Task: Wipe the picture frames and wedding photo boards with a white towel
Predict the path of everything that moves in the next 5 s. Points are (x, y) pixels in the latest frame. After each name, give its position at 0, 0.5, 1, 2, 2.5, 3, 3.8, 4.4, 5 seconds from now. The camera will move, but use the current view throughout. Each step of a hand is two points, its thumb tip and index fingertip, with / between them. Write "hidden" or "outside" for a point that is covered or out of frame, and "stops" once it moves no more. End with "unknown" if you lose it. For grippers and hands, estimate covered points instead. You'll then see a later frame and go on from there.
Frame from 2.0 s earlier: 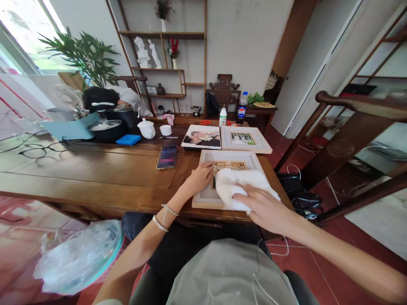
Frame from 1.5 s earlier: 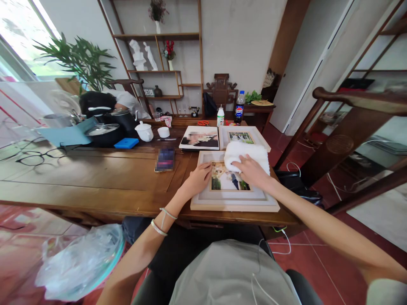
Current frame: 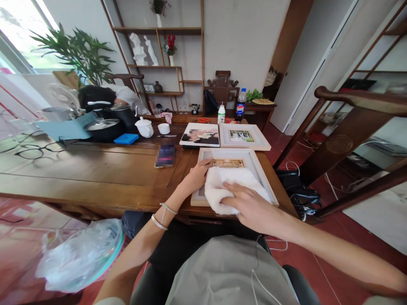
white fluffy towel: (234, 187) (232, 181) (270, 185) (233, 151) (255, 170) (247, 159) (242, 176) (245, 177) (244, 151)
right hand: (242, 208)/(219, 202) (222, 195)/(215, 195) (263, 199)/(252, 201) (237, 160)/(229, 159) (257, 184)/(242, 182) (251, 175)/(235, 169) (244, 193)/(228, 185) (245, 193)/(229, 187) (242, 165)/(230, 157)

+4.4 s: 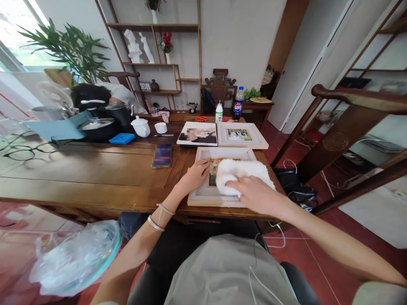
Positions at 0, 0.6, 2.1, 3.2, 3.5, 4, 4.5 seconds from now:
white fluffy towel: (243, 176) (242, 150) (242, 185) (251, 173) (243, 190) (245, 148) (231, 187)
right hand: (243, 192)/(227, 187) (239, 164)/(228, 156) (240, 208)/(222, 200) (251, 189)/(235, 185) (248, 210)/(229, 202) (244, 161)/(233, 155) (237, 196)/(220, 192)

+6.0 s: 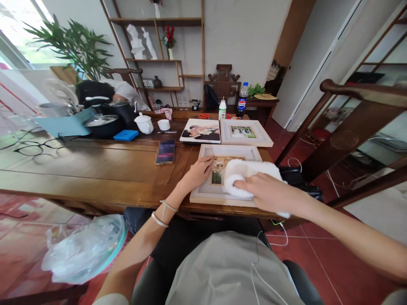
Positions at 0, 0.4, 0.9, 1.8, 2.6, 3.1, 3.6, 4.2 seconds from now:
white fluffy towel: (253, 180) (249, 166) (251, 158) (246, 150) (235, 156) (236, 184) (259, 166) (252, 133)
right hand: (260, 191)/(241, 189) (251, 179)/(233, 174) (250, 172)/(237, 166) (246, 163)/(233, 155) (230, 172)/(218, 166) (236, 204)/(217, 199) (271, 182)/(249, 178) (258, 146)/(242, 141)

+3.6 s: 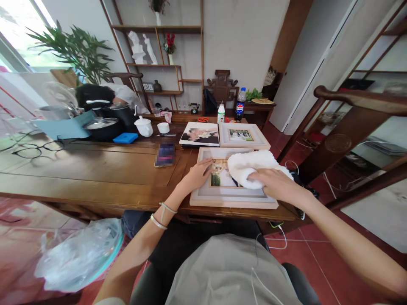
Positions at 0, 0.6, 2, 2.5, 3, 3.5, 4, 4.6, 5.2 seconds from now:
white fluffy towel: (257, 169) (249, 136) (247, 151) (240, 195) (237, 154) (233, 192) (241, 168) (231, 150) (241, 191)
right hand: (268, 183)/(247, 179) (256, 149)/(241, 144) (245, 164)/(233, 158) (250, 220)/(222, 211) (238, 168)/(224, 163) (236, 213)/(215, 209) (247, 182)/(229, 177) (231, 160)/(220, 158) (242, 207)/(226, 201)

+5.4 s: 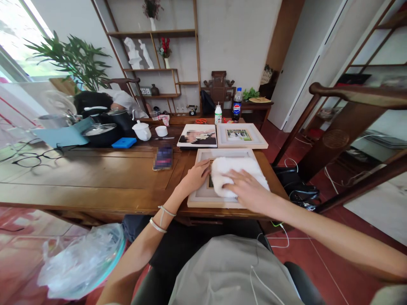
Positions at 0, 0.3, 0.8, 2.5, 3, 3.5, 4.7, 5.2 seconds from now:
white fluffy towel: (237, 175) (245, 147) (227, 185) (285, 187) (264, 192) stops
white wooden picture frame with wedding photo: (228, 175) (228, 175) (227, 175) hidden (238, 131) (245, 127) stops
right hand: (242, 191)/(224, 187) (243, 158)/(231, 153) (221, 204)/(212, 200) (284, 211)/(280, 221) (275, 140)/(273, 142) (269, 136)/(270, 135) (267, 135)/(265, 137) (265, 134)/(266, 135)

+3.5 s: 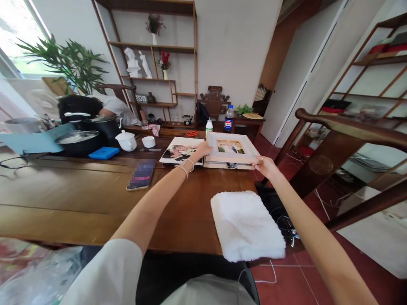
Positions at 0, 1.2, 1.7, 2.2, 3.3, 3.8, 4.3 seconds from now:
white wooden picture frame with wedding photo: (231, 147) (228, 146) (229, 146) (230, 146) (228, 152) stops
right hand: (256, 158)/(256, 157) (253, 156)/(252, 158) (252, 154)/(253, 155) (249, 156)/(252, 157) (251, 160)/(251, 157) (239, 255)/(233, 224) (236, 254)/(232, 222)

